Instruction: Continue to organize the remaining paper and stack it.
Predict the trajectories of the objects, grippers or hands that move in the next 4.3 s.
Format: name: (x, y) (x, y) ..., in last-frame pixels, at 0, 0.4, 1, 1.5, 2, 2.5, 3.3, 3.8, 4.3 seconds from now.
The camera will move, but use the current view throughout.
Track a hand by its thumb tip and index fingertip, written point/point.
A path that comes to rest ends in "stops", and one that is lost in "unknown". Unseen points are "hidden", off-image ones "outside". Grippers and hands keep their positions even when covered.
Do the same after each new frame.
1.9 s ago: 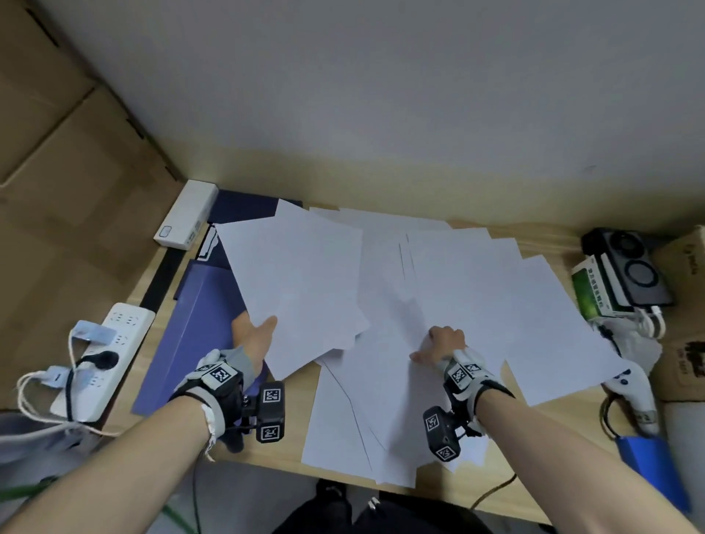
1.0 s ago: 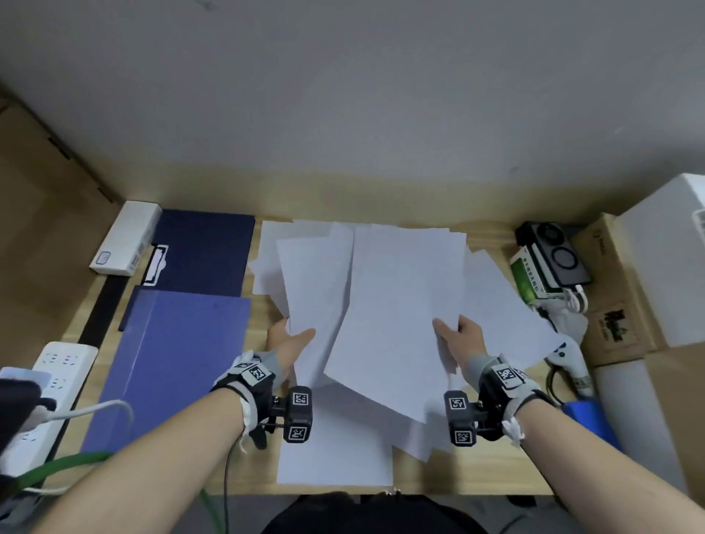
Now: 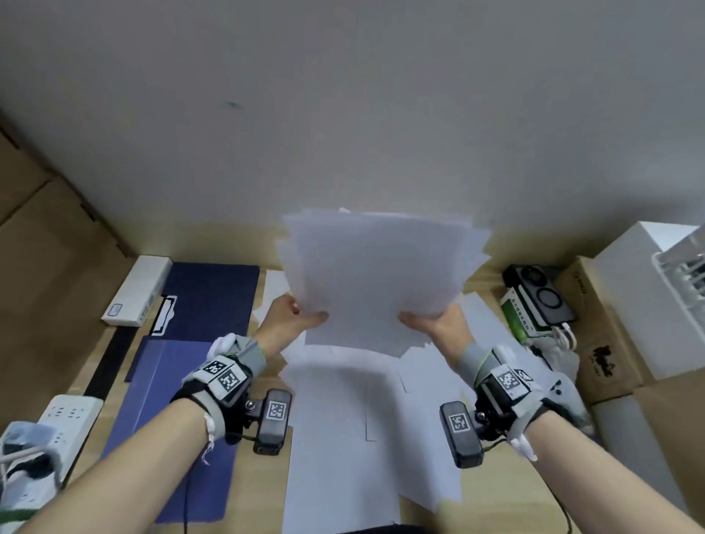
stack of white paper: (377, 281) (369, 335) (365, 351) (325, 330) (327, 348) (344, 345) (410, 333) (394, 342) (386, 254)
left hand: (327, 315)/(322, 301) (341, 320)/(340, 309) (340, 359)/(340, 356) (302, 339)/(296, 340) (300, 359)/(295, 358) (326, 355)/(316, 357) (391, 332)/(387, 334) (363, 334)/(368, 330) (347, 275)/(347, 266)
right hand: (402, 317)/(406, 298) (397, 322)/(400, 309) (390, 345)/(392, 343) (437, 339)/(457, 333) (422, 338)/(444, 336) (432, 333)/(443, 335) (435, 358)/(452, 341) (451, 353)/(467, 345) (426, 283)/(436, 290)

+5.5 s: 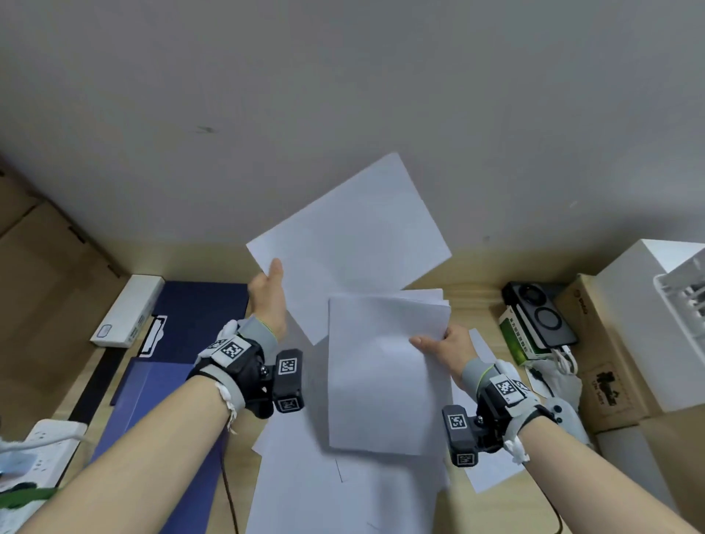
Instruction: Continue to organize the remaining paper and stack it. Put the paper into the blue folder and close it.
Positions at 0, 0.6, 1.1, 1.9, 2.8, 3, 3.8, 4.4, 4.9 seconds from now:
stack of white paper: (388, 372) (373, 368) (365, 370) (336, 381) (337, 379) (348, 367) (349, 367) (311, 415) (307, 453)
left hand: (280, 258)/(285, 278) (260, 335)/(258, 315) (285, 335)/(292, 345) (311, 365)/(305, 356) (308, 374)/(305, 362) (321, 366)/(318, 350) (313, 390)/(311, 376) (201, 460)/(186, 427) (221, 476)/(191, 430)
right hand: (411, 342)/(416, 335) (400, 335)/(404, 328) (398, 328)/(403, 321) (365, 363)/(372, 355) (358, 384)/(365, 366) (365, 367)/(374, 352) (366, 382)/(371, 377) (324, 415)/(334, 409) (319, 458)/(331, 458)

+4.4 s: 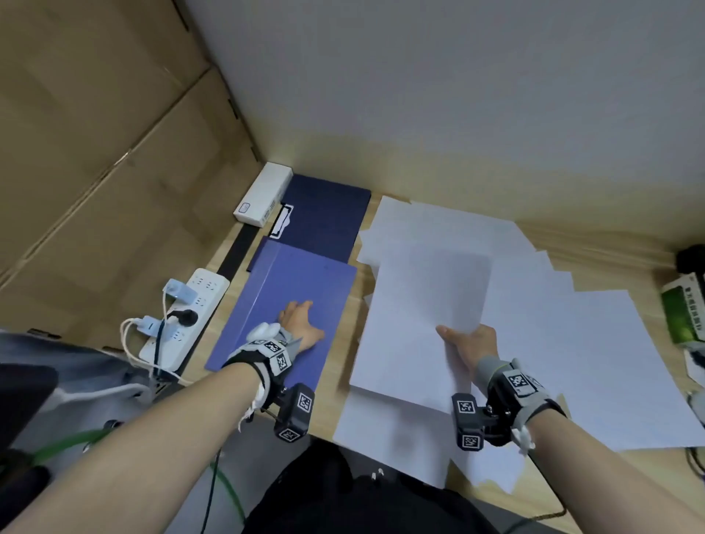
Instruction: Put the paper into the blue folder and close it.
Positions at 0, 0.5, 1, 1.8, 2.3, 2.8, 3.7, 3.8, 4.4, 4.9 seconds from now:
stack of white paper: (424, 325) (413, 357) (387, 332) (330, 327) (321, 336) (324, 334) (305, 330) (305, 328) (310, 331) (313, 328)
blue folder: (284, 310) (284, 310) (280, 311) (235, 310) (255, 306) stops
left hand: (321, 334)/(308, 304) (332, 352)/(310, 308) (290, 311)/(291, 284) (225, 312)/(240, 285) (253, 333)/(273, 281) (260, 324)/(271, 276) (257, 292)/(257, 295) (254, 304)/(249, 307) (249, 331)/(258, 312) (270, 314)/(282, 273)
right hand: (439, 328)/(448, 326) (426, 364)/(437, 368) (400, 339)/(412, 341) (338, 333)/(355, 335) (333, 337)/(344, 344) (332, 336)/(345, 341) (313, 330)/(333, 335) (316, 329)/(332, 331) (343, 328)/(344, 335) (351, 332)/(355, 332)

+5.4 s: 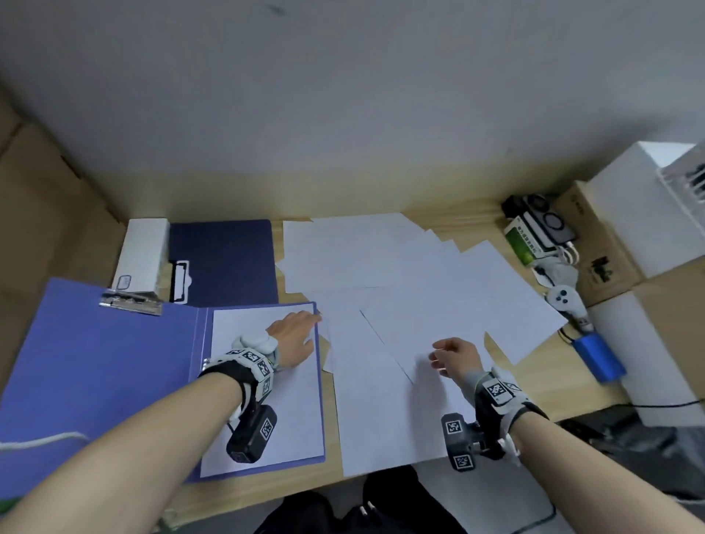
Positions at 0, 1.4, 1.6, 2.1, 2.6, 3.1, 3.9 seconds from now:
stack of white paper: (355, 255) (379, 236) (396, 238) (417, 257) (426, 297) (437, 311) (428, 336)
left hand: (310, 337)/(318, 315) (339, 299)/(347, 266) (359, 306)/(362, 272) (382, 327)/(388, 289) (354, 346)/(389, 333) (369, 343)/(390, 330) (347, 365)/(382, 346)
right hand: (443, 359)/(434, 352) (394, 236)/(400, 229) (411, 243)/(415, 237) (449, 270)/(450, 269) (464, 321)/(469, 328) (457, 316)/(460, 323) (447, 312)/(457, 321)

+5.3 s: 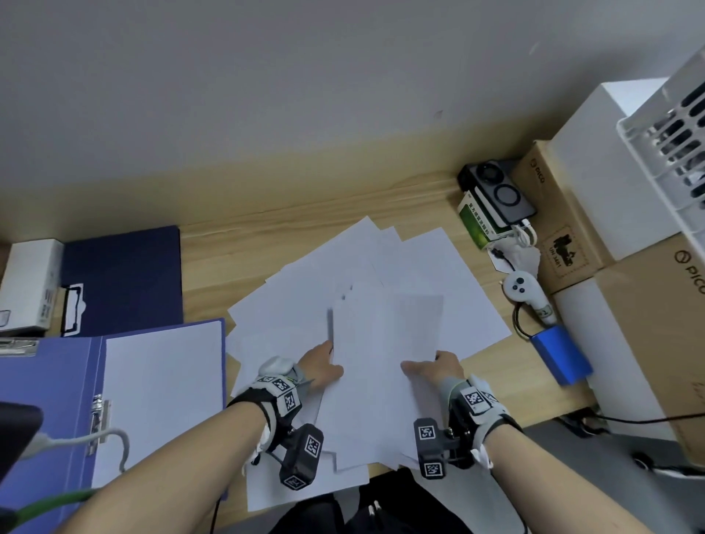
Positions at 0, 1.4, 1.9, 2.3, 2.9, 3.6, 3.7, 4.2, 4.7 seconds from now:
stack of white paper: (380, 374) (446, 345) (401, 340) (369, 268) (287, 179) (310, 282) (313, 273) (328, 259) (302, 321)
left hand: (340, 367)/(340, 359) (334, 312)/(334, 309) (385, 287)/(386, 277) (329, 272)/(322, 259) (250, 227)/(237, 208) (278, 275)/(270, 267) (280, 263)/(269, 258) (304, 283)/(301, 279) (267, 332)/(248, 339)
right hand: (411, 368)/(424, 369) (479, 320)/(481, 310) (432, 319)/(434, 319) (407, 261)/(410, 249) (334, 198)/(337, 178) (329, 276)/(334, 260) (328, 265)/(333, 249) (350, 259)/(353, 253) (434, 288)/(466, 281)

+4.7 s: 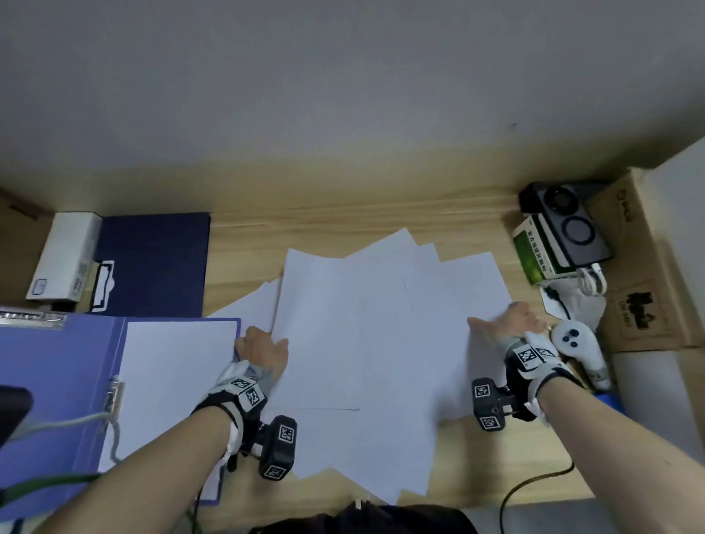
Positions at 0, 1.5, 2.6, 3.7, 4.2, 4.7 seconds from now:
stack of white paper: (319, 333) (194, 319) (213, 324) (318, 243) (309, 301) (318, 296)
left hand: (281, 340)/(262, 343) (144, 359)/(151, 352) (169, 356)/(181, 356) (264, 281)/(253, 254) (273, 294)/(270, 277) (272, 319)/(271, 305)
right hand: (469, 322)/(508, 320) (361, 340)/(369, 336) (408, 324)/(417, 325) (353, 273)/(363, 248) (342, 286)/(350, 263) (347, 301)/(352, 287)

